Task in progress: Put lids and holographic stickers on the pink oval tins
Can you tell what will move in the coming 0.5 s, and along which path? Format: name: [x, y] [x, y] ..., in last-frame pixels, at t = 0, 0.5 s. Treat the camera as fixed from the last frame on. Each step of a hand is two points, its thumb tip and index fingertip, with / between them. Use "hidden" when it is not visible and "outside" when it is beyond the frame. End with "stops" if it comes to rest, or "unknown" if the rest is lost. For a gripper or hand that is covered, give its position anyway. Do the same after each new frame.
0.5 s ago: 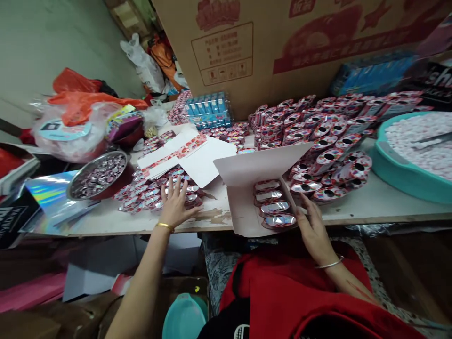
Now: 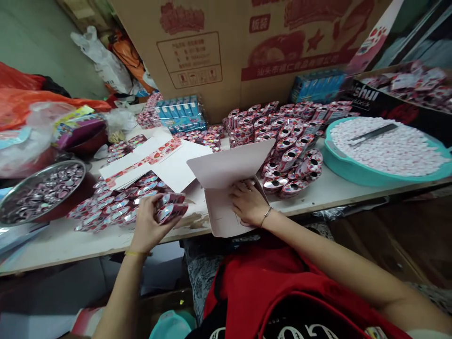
bunch of pink oval tins: [170, 207] [227, 190]
left hand: [182, 214]/[168, 193] [232, 202]/[227, 178]

